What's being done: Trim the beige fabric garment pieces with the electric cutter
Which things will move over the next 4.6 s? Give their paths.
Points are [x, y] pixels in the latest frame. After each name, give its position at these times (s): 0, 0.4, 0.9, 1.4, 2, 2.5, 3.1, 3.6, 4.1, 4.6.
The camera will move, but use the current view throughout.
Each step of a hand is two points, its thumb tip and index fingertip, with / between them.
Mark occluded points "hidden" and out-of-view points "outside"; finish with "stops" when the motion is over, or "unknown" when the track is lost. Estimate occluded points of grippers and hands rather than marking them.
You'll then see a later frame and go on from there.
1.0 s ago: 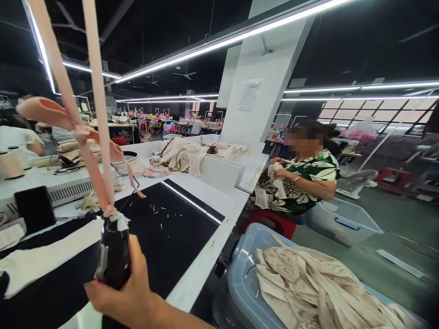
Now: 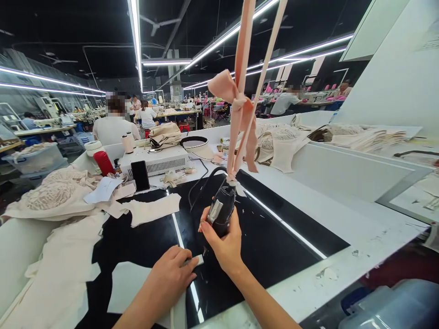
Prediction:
black electric cutter: [220, 211] [219, 211] [223, 210] [222, 214] [220, 211] [220, 212] [214, 212] [213, 213] [218, 211] [217, 222]
left hand: [191, 270]/[198, 261] [193, 268]/[200, 260] [191, 270]/[199, 259] [189, 270]/[198, 261] [186, 269]/[198, 261] [174, 271]/[189, 266] [179, 271]/[192, 266] stops
right hand: [199, 218]/[211, 210] [199, 217]/[209, 207] [202, 216]/[210, 210] [202, 221]/[209, 215] [201, 218]/[209, 209] [200, 218]/[209, 211] [194, 217]/[202, 212] [194, 218]/[201, 211] [198, 217]/[207, 208] [195, 225]/[205, 210]

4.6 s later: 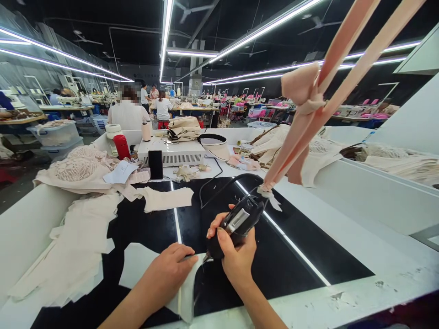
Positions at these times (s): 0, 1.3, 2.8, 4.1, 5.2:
black electric cutter: [239, 224] [247, 233] [245, 239] [248, 248] [239, 234]
beige fabric piece: [152, 269] [156, 266] [159, 258] [166, 256] [168, 260]
left hand: [186, 263]/[198, 259] [173, 263]/[190, 255] [168, 273]/[190, 269] [183, 288]/[197, 273] [201, 315]/[200, 278]
right hand: [216, 223]/[227, 210] [221, 231]/[234, 223] [219, 237]/[233, 226] [219, 244]/[232, 237] [212, 234]/[226, 218]

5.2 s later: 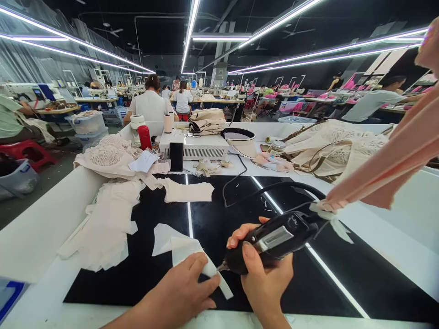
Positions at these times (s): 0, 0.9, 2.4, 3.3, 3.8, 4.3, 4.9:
black electric cutter: [274, 240] [257, 229] [250, 225] [256, 232] [232, 226] [270, 229] [284, 246]
beige fabric piece: [185, 251] [185, 250] [184, 247] [185, 247] [187, 252] [189, 256] [197, 250]
left hand: [217, 310]/[218, 275] [216, 307]/[218, 276] [205, 293]/[206, 268] [206, 289]/[206, 268] unknown
right hand: [240, 235]/[258, 221] [231, 223]/[246, 210] [223, 222]/[237, 214] [225, 227]/[241, 218] [207, 230]/[226, 224] [236, 229]/[250, 224] [250, 239]/[266, 225]

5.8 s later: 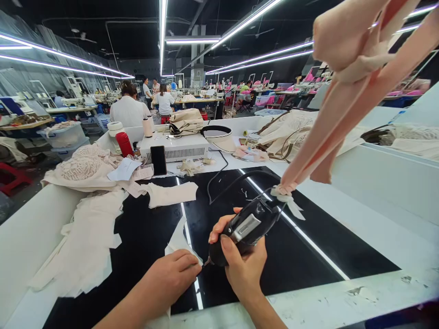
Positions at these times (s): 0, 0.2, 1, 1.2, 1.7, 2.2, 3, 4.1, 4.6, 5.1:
black electric cutter: [246, 230] [242, 228] [240, 232] [239, 233] [240, 235] [230, 223] [228, 222] [231, 229] stops
beige fabric piece: [178, 247] [178, 247] [176, 247] [176, 248] [177, 251] [176, 250] [179, 255] [183, 264] [185, 276] [186, 279]
left hand: [193, 271]/[203, 271] [193, 272]/[204, 272] [189, 272]/[199, 268] [188, 273]/[199, 270] [184, 273]/[196, 270] [181, 273]/[195, 269] [184, 278]/[199, 275] [197, 296]/[198, 276] [181, 278]/[188, 268] [183, 284]/[191, 270]
right hand: [220, 229]/[233, 214] [216, 227]/[229, 213] [211, 233]/[226, 216] [210, 232]/[227, 217] [211, 237]/[226, 221] [207, 224]/[219, 209] [205, 222]/[217, 207] [204, 230]/[218, 214] stops

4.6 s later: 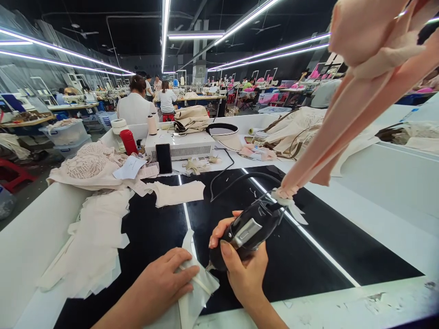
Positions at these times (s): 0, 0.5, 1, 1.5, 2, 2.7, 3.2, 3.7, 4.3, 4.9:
black electric cutter: [248, 235] [247, 232] [238, 224] [235, 220] [238, 224] [245, 232] [245, 232] [244, 226] [234, 219] [229, 213]
left hand: [192, 280]/[198, 271] [193, 287]/[201, 272] [193, 288]/[201, 272] [195, 286]/[200, 272] [189, 254]/[197, 254] [180, 254]/[194, 255] [190, 283]/[195, 268] [190, 284]/[196, 267] [192, 284]/[198, 267] [194, 285]/[198, 266]
right hand: [217, 235]/[233, 217] [218, 232]/[232, 216] [213, 224]/[224, 210] [208, 220]/[220, 206] [210, 226]/[223, 210] [215, 231]/[229, 215] [217, 231]/[230, 216] [216, 225]/[230, 211] [209, 218]/[222, 206] [207, 213]/[218, 205]

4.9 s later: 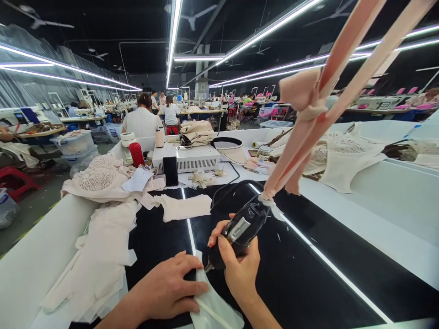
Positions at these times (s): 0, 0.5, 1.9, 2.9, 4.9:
black electric cutter: [241, 231] [261, 225] [309, 218] stops
beige fabric piece: [211, 306] [209, 301] [203, 269] [191, 211] hidden
left hand: [204, 311]/[207, 289] [192, 278]/[203, 277] [175, 236]/[173, 237] [169, 200]/[166, 203] unknown
right hand: [218, 230]/[229, 222] [234, 231]/[244, 216] [196, 239]/[198, 237] [207, 211]/[201, 218] [199, 261]/[186, 253]

